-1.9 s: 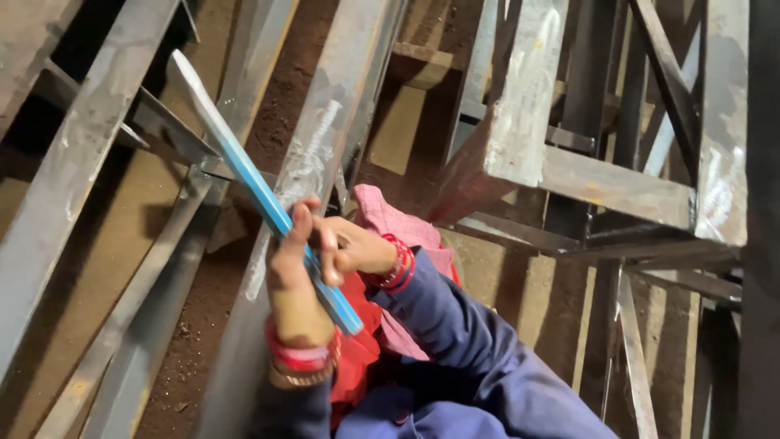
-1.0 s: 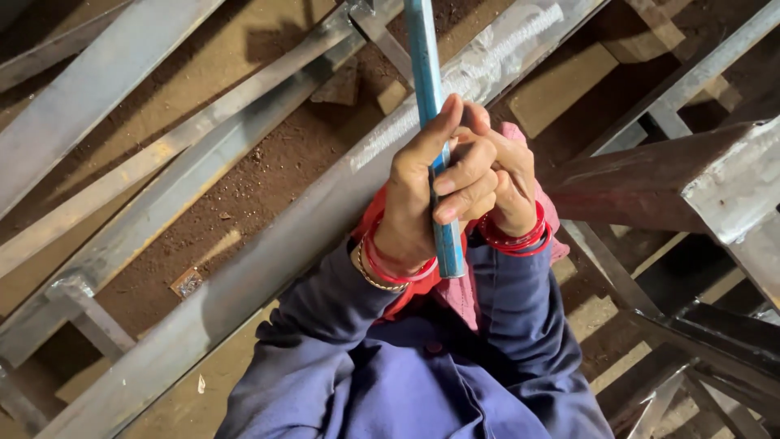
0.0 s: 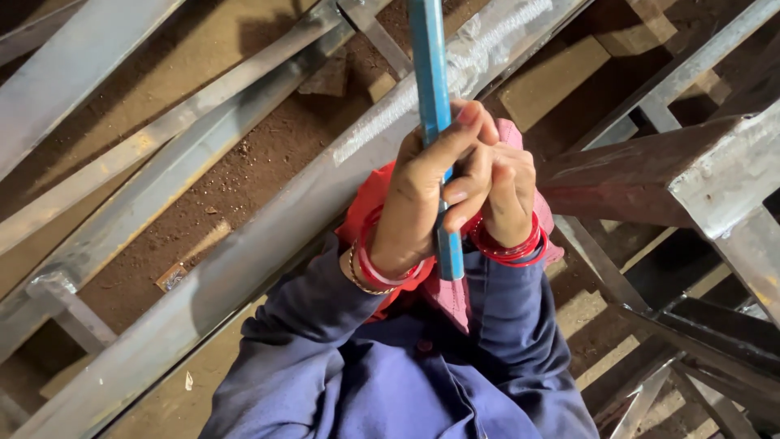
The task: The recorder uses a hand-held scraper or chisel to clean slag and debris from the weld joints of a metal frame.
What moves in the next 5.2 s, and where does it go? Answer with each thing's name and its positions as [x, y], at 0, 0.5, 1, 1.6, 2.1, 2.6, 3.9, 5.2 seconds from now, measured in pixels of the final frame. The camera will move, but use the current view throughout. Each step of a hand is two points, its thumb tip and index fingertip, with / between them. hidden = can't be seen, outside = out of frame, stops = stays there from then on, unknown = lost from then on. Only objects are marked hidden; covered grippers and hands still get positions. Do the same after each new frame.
blue steel chisel: [434, 104] [427, 102] [429, 106] [448, 66] [446, 91] [442, 80] [424, 98] [428, 109]
left hand: [467, 108]/[489, 139] [454, 106]/[481, 137] [453, 109]/[476, 140] [457, 111]/[478, 142] [445, 123]/[473, 153] [467, 91]/[478, 122] [439, 80]/[459, 106] [436, 83]/[458, 108]
right hand: [510, 174]/[455, 179] [505, 202]/[446, 146] [492, 207]/[448, 150] [480, 209]/[448, 147] [470, 207]/[446, 161] [488, 197]/[454, 165] [456, 191]/[484, 159] [478, 177]/[500, 163]

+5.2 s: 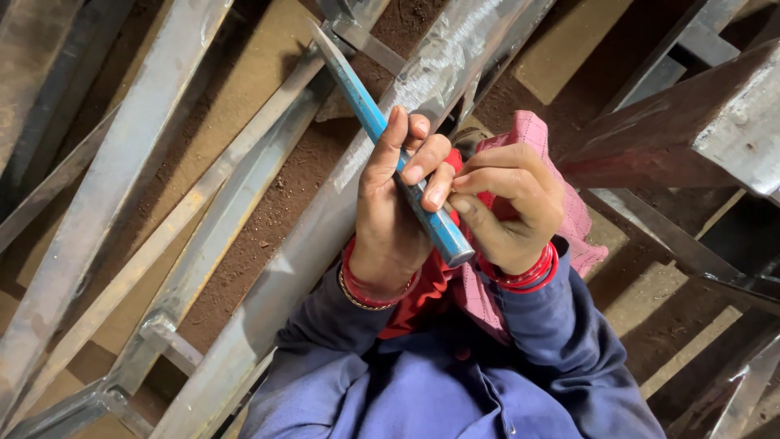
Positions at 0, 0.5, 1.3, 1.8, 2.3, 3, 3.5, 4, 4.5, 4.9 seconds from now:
blue steel chisel: [388, 141] [377, 136] [407, 145] [403, 148] [406, 150] [410, 143] [413, 145] [410, 154] [412, 175] [413, 178]
left hand: [390, 116]/[415, 135] [394, 118]/[423, 138] [412, 120]/[430, 141] [404, 123]/[424, 143] [410, 124]/[428, 145] [424, 125]/[442, 148] [428, 129]/[446, 151] [414, 125]/[436, 148] [409, 150]/[433, 173] [411, 150]/[438, 171]
right hand: [448, 196]/[467, 179] [465, 190]/[480, 180] [536, 188]/[533, 200] [564, 176]/[544, 178] [499, 168]/[506, 161] [460, 210]/[469, 184] [458, 221]/[471, 184] [458, 204]/[464, 181] [455, 252]/[450, 208] [455, 242]/[452, 214]

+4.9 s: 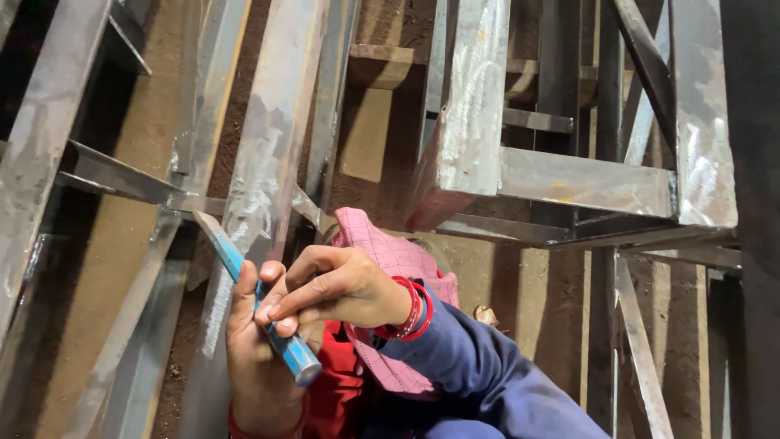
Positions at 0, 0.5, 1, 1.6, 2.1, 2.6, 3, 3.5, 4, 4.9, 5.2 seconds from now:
left hand: [241, 272]/[267, 277] [239, 275]/[264, 285] [241, 274]/[269, 281] [242, 274]/[268, 286] [243, 276]/[272, 283] [237, 281]/[265, 289] [235, 282]/[263, 293] [231, 281]/[259, 291] [244, 282]/[270, 292] [252, 282]/[282, 288] [252, 281]/[279, 288]
right hand: [301, 327]/[283, 308] [302, 326]/[288, 307] [303, 335]/[289, 306] [305, 322]/[289, 308] [315, 329]/[293, 311] [315, 328]/[291, 321] [310, 335]/[289, 315] [302, 325]/[302, 301] [318, 301]/[326, 290] [335, 288]/[335, 284] [339, 292]/[329, 296]

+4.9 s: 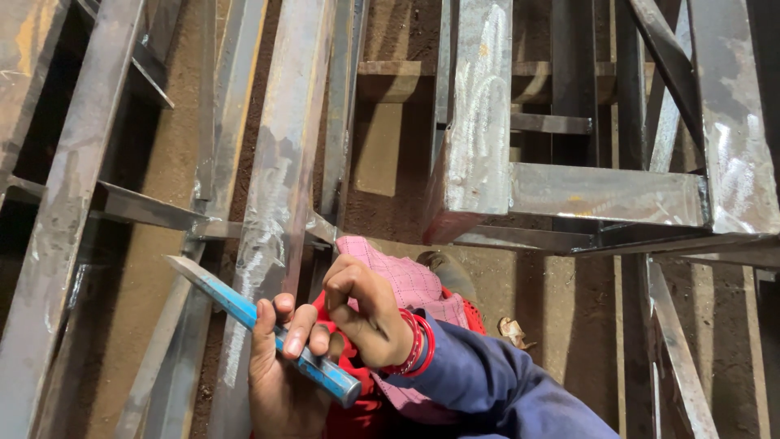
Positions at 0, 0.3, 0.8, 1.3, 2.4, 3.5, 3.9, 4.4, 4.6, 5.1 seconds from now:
left hand: [258, 306]/[285, 311] [258, 305]/[282, 311] [251, 308]/[277, 311] [254, 307]/[283, 313] [252, 305]/[278, 309] [242, 297]/[257, 303] [243, 295]/[257, 302] [244, 294]/[260, 299] [249, 291]/[267, 295] [245, 291]/[266, 295]
right hand: [336, 308]/[336, 303] [339, 313]/[331, 316] [320, 359]/[314, 338] [326, 380]/[306, 349] [319, 365]/[302, 346] [300, 339]/[285, 323] [303, 337]/[286, 318] [307, 328]/[294, 314] [309, 328]/[299, 310] [321, 320]/[299, 301]

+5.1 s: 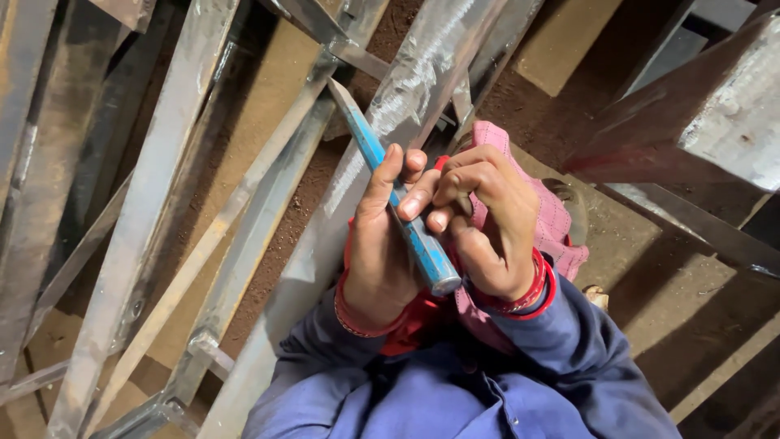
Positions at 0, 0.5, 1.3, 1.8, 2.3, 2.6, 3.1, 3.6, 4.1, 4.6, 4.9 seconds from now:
blue steel chisel: [390, 184] [388, 186] [385, 192] [384, 191] [381, 191] [379, 192] [375, 192] [369, 172] [342, 175] [375, 199] [381, 205]
left hand: [388, 150]/[411, 166] [381, 150]/[406, 166] [375, 153]/[399, 169] [374, 154]/[398, 170] [373, 155]/[396, 171] [371, 158]/[396, 171] [372, 160]/[397, 172] [392, 178]/[419, 190] [384, 208]/[406, 210] [372, 177]/[396, 192] [375, 184]/[396, 201]
right hand: [458, 225]/[448, 193] [447, 217]/[443, 192] [448, 215]/[436, 193] [441, 222]/[437, 195] [446, 207]/[452, 192] [448, 206]/[449, 192] [451, 203]/[461, 191] [474, 234]/[481, 215] [482, 259]/[490, 233] [480, 214]/[471, 222] [476, 219]/[460, 226]

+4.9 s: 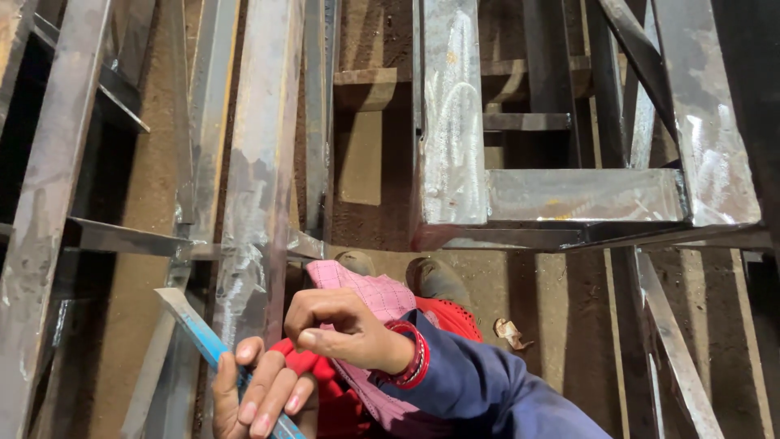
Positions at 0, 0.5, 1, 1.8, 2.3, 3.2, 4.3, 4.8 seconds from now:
blue steel chisel: [232, 370] [239, 367] [247, 359] [237, 351] [287, 258] [379, 141] [483, 255] [443, 174]
left hand: [220, 354]/[240, 360] [232, 350]/[256, 350] [241, 343]/[267, 345] [252, 350]/[276, 348] [318, 303]/[336, 305] [396, 149]/[398, 148] [487, 315]/[487, 302] [444, 215]/[426, 181]
right hand: [305, 338]/[309, 343] [314, 397]/[294, 363] [319, 383]/[304, 366] [325, 392]/[311, 380] [393, 290]/[386, 299] [474, 255]/[473, 265] [548, 304]/[556, 294] [521, 300]/[531, 292]

